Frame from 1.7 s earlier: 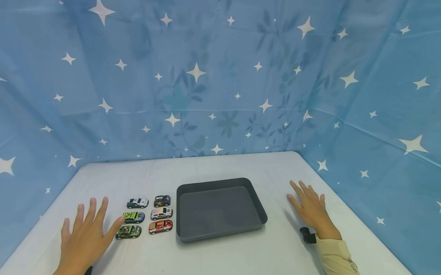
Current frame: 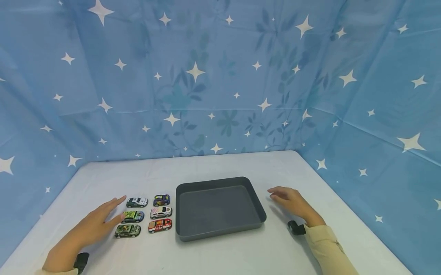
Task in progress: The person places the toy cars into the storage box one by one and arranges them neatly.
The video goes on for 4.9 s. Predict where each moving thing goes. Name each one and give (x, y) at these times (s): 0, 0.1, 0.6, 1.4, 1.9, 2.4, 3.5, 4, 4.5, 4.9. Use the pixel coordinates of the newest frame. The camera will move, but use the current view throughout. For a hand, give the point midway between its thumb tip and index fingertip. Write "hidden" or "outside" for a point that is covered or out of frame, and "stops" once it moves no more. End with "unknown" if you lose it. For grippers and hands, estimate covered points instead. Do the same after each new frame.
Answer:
white and green toy car: (137, 202) (137, 202) (137, 202) (137, 202) (137, 202) (138, 202) (139, 195) (141, 192) (146, 188) (150, 186)
left hand: (128, 205) (129, 204) (133, 197) (138, 194) (136, 202) (138, 203) (139, 197) (142, 194) (148, 191) (151, 189)
right hand: (273, 195) (271, 194) (262, 188) (255, 188) stops

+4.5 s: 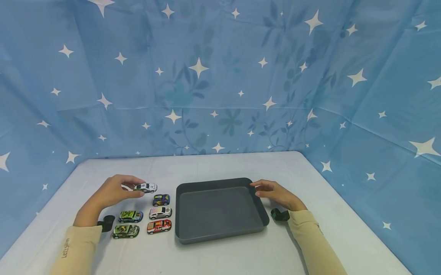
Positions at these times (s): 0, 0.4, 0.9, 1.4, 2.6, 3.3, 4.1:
white and green toy car: (145, 188) (149, 186) (155, 187) (161, 185) (178, 180) (193, 175) (206, 174)
left hand: (147, 191) (151, 189) (156, 189) (163, 188) (179, 181) (194, 177) (208, 175)

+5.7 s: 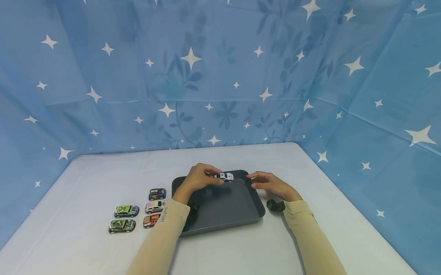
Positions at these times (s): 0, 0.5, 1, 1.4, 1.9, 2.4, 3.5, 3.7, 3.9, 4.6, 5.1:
white and green toy car: (223, 177) (228, 178) (230, 181) (231, 183) stops
left hand: (225, 179) (230, 179) (232, 182) (234, 184) (234, 186) (234, 187) (231, 182) (230, 185) (227, 187) (217, 195) (204, 200)

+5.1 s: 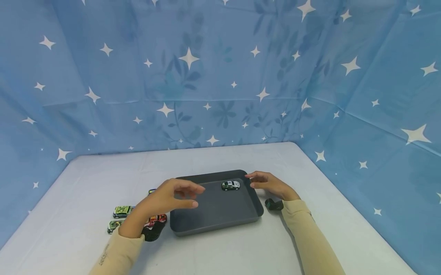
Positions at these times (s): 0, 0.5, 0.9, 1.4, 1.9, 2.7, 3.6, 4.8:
left hand: (203, 199) (189, 195) (179, 194) (157, 189) (142, 190) (126, 199) (123, 208) (125, 207)

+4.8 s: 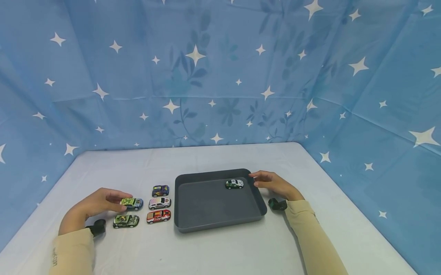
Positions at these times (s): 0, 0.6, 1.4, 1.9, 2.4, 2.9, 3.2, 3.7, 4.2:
lime green and blue toy car: (131, 204) (133, 193) (146, 184) (157, 183) (171, 184) (181, 185) (188, 183) (199, 178) (210, 177)
left hand: (131, 203) (133, 193) (146, 186) (158, 185) (172, 186) (183, 187) (189, 186) (200, 180) (212, 179)

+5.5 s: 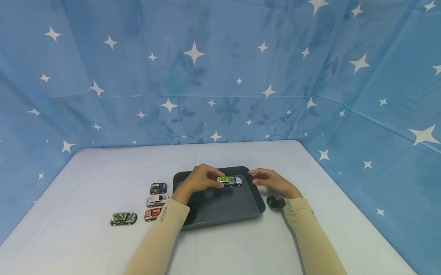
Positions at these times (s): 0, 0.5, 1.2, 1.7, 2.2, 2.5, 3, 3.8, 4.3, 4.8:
lime green and blue toy car: (226, 181) (230, 184) (234, 187) (234, 189) stops
left hand: (227, 181) (231, 185) (237, 188) (237, 191) (237, 192) (237, 191) (234, 189) (223, 192) (217, 194) (205, 194)

